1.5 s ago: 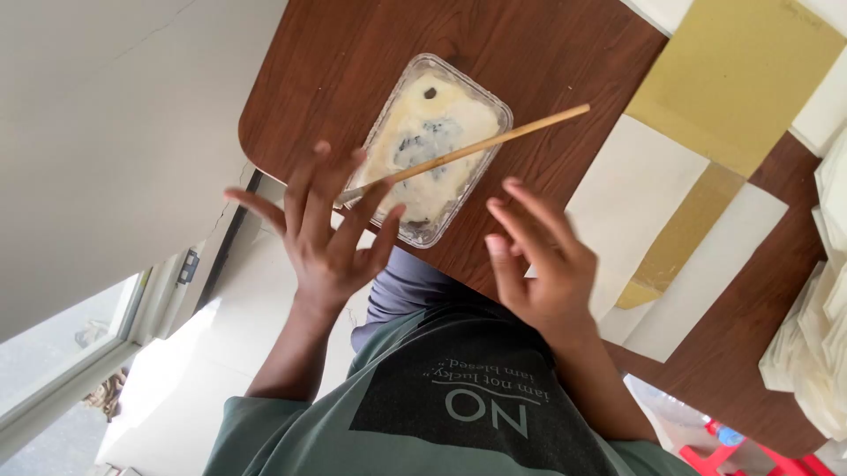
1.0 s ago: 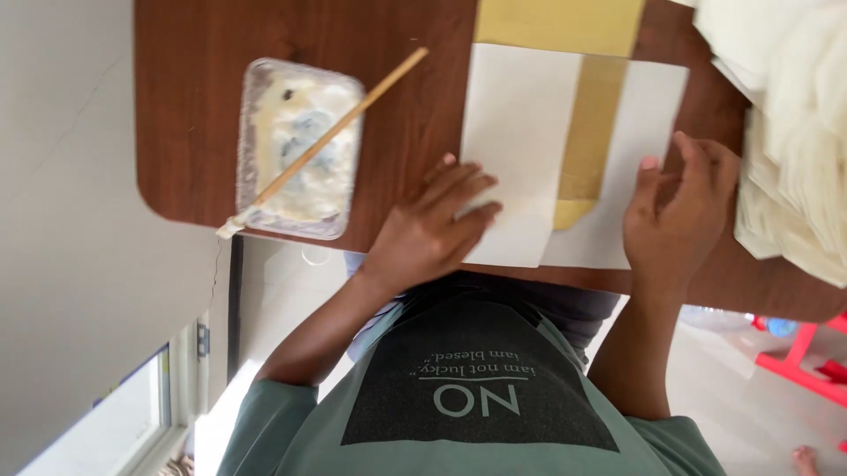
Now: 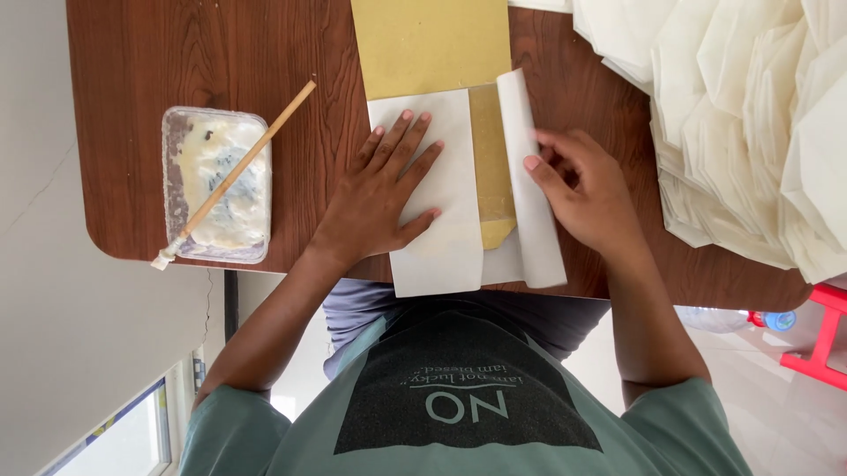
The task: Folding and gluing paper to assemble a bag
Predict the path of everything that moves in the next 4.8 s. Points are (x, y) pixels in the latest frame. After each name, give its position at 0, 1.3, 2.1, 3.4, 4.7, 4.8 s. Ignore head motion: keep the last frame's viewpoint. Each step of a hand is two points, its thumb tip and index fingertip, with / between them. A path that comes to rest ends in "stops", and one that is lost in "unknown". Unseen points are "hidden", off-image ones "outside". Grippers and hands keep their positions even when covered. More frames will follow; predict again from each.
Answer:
white paper sheet (bag): (463, 188) (442, 177) (449, 182) (445, 184) stops
left hand: (441, 207)/(445, 144) (449, 211)/(437, 133) (446, 136)/(433, 73) (430, 124)/(438, 113) stops
right hand: (528, 161)/(532, 132) (472, 141)/(483, 152) (520, 120)/(534, 146) (465, 146)/(487, 168) stops

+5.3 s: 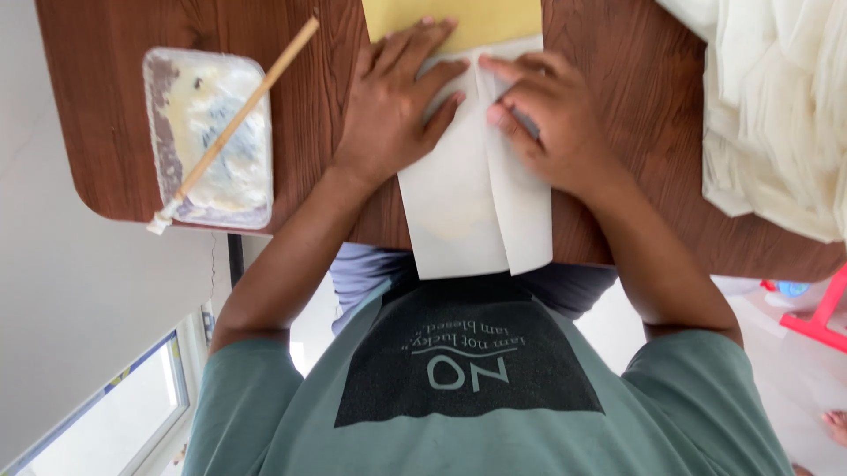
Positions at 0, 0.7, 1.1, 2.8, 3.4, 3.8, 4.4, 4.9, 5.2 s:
white paper sheet (bag): (470, 165) (479, 171) (480, 172) (467, 170) (473, 171) (458, 175) (464, 183) (451, 197) (451, 200)
left hand: (461, 90)/(462, 64) (471, 192)/(459, 62) (491, 217)/(473, 88) (436, 87)/(439, 84) (487, 269)/(497, 193) (461, 266)/(463, 216) (423, 233)/(453, 216) (404, 257)/(434, 213) (427, 238)/(441, 209)
right hand: (488, 111)/(503, 111) (497, 278)/(522, 243) (513, 250)/(515, 257) (494, 275)/(491, 219) (565, 242)/(549, 235) (553, 209)/(545, 213) (555, 207)/(544, 204) (521, 228)/(521, 213) (507, 227)/(518, 221)

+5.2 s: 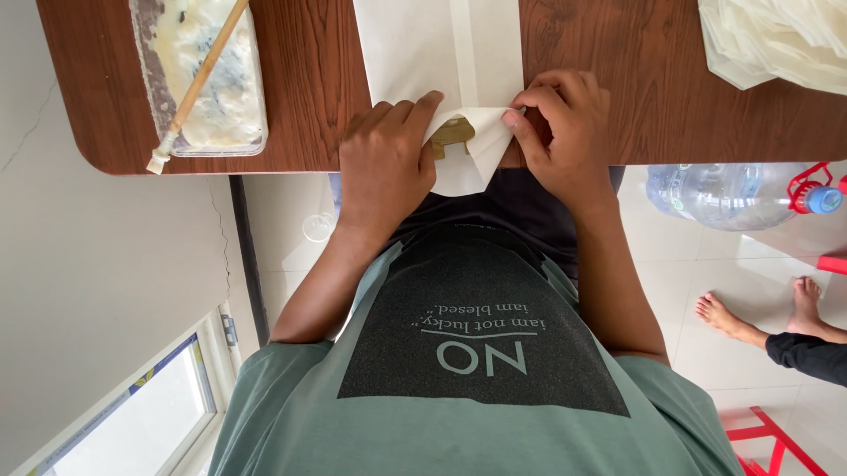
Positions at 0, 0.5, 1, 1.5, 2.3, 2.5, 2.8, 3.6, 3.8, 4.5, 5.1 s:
white paper sheet (bag): (445, 90) (448, 42) (439, 17) (446, 26) (454, 29) (454, 30) (453, 33) (454, 46) stops
left hand: (426, 139)/(435, 97) (432, 79)/(431, 84) (449, 35)/(453, 36) (460, 37)/(462, 35) (449, 17)/(441, 27) (445, 50)/(462, 14) (450, 69)/(463, 16) (447, 67)/(454, 13) (441, 62)/(428, 48) (427, 68)/(408, 76) (417, 72)/(407, 74)
right hand: (506, 111)/(517, 109) (504, 80)/(521, 81) (474, 51)/(484, 59) (479, 48)/(482, 62) (478, 34)/(485, 41) (478, 34)/(483, 32) (471, 46)/(477, 31) (473, 192)/(477, 184) (501, 92)/(512, 95) (475, 64)/(490, 58) (490, 70)/(500, 67)

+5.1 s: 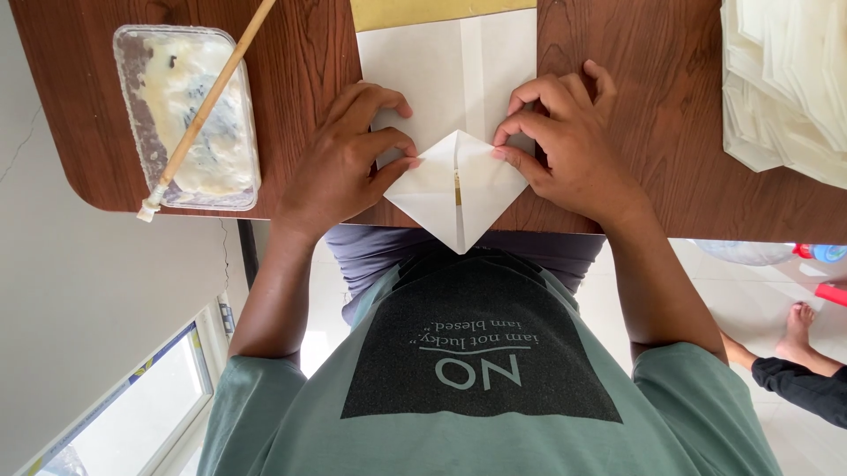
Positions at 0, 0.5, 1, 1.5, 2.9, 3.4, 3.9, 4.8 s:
white paper sheet (bag): (453, 126) (452, 122) (452, 120) (449, 125) (452, 127) (456, 133) (454, 129) (447, 108)
left hand: (417, 154)/(406, 156) (420, 152)/(408, 156) (417, 151)/(411, 161) (412, 160)/(410, 162) (408, 200)/(438, 183) (411, 198)/(446, 172) (421, 200)/(444, 155) (248, 169)/(235, 150)
right hand: (493, 148)/(505, 145) (497, 140)/(499, 143) (479, 158)/(473, 136) (449, 179)/(451, 172) (476, 219)/(464, 198) (490, 201)/(458, 155) (492, 200)/(458, 146) (445, 141)/(444, 132)

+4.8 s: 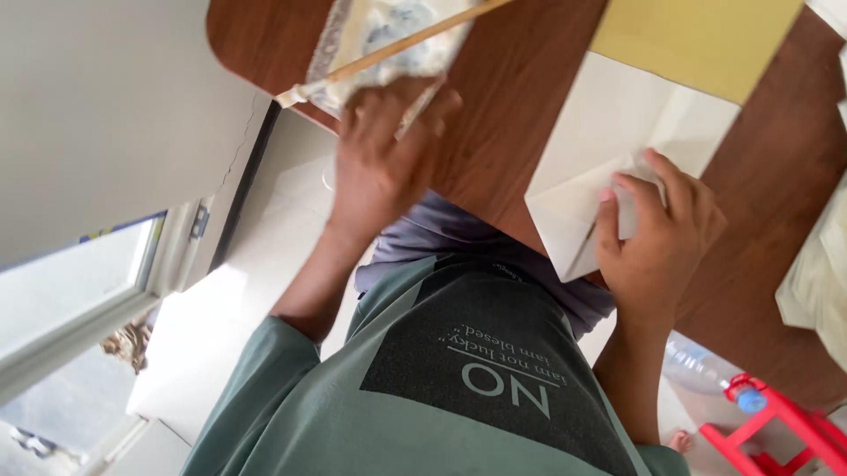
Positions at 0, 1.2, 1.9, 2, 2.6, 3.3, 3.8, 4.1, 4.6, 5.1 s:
wooden glue brush: (404, 45) (591, 161) (519, 185) (511, 190) (503, 197) (522, 218) (684, 158) (787, 225) (805, 302) (693, 330)
clear plastic glue tray: (390, 40) (400, 47) (419, 62) (418, 62) (416, 62) (411, 59) (418, 55) (411, 40) stops
left hand: (438, 119)/(453, 100) (439, 131)/(328, 42) (454, 145)/(356, 81) (452, 145)/(356, 83) (448, 146)/(354, 81) (450, 146)/(340, 76) (458, 132)/(337, 55) (470, 167)/(412, 120) (616, 195)/(652, 163) (608, 225)/(654, 156)
right hand: (611, 187)/(615, 180) (548, 133)/(555, 132) (483, 149)/(487, 139) (480, 154)/(477, 147) (467, 161)/(464, 154) (477, 185)/(471, 167) (734, 168)/(716, 151) outside/(805, 220) (810, 288)/(774, 274) (672, 267)/(673, 254)

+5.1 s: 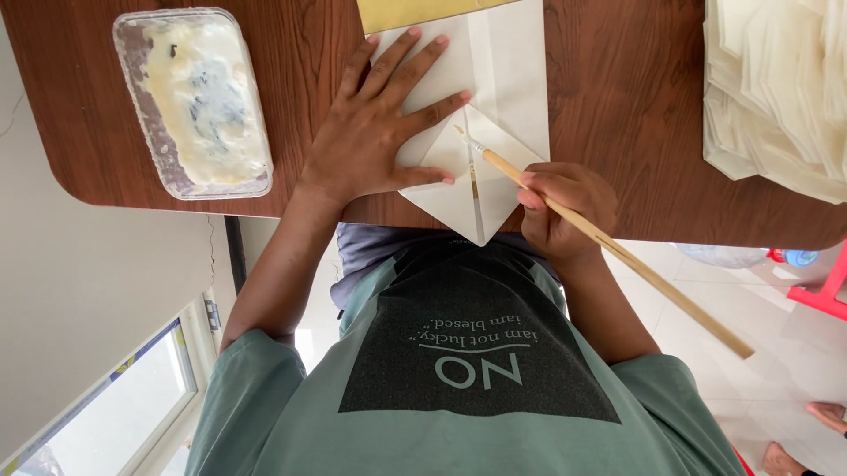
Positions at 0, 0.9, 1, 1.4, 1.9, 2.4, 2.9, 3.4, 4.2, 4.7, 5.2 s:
wooden glue brush: (598, 238) (622, 155) (627, 148) (608, 177) (606, 152) (615, 162) (600, 229) (611, 58) (601, 57) (635, 68) (591, 60)
left hand: (461, 178)/(472, 91) (459, 188)/(469, 92) (459, 188)/(468, 93) (460, 185)/(465, 89) (457, 186)/(461, 88) (458, 187)/(462, 84) (451, 189)/(461, 111) (444, 190)/(455, 101) (451, 187)/(454, 92) stops
right hand: (527, 193)/(533, 176) (535, 137)/(532, 146) (528, 132)/(528, 136) (528, 141)/(531, 140) (530, 132)/(526, 141) (538, 133)/(534, 140) (538, 196)/(534, 179) (547, 76)/(544, 89) (535, 82)/(532, 89) (556, 76)/(554, 90) (546, 76)/(537, 89)

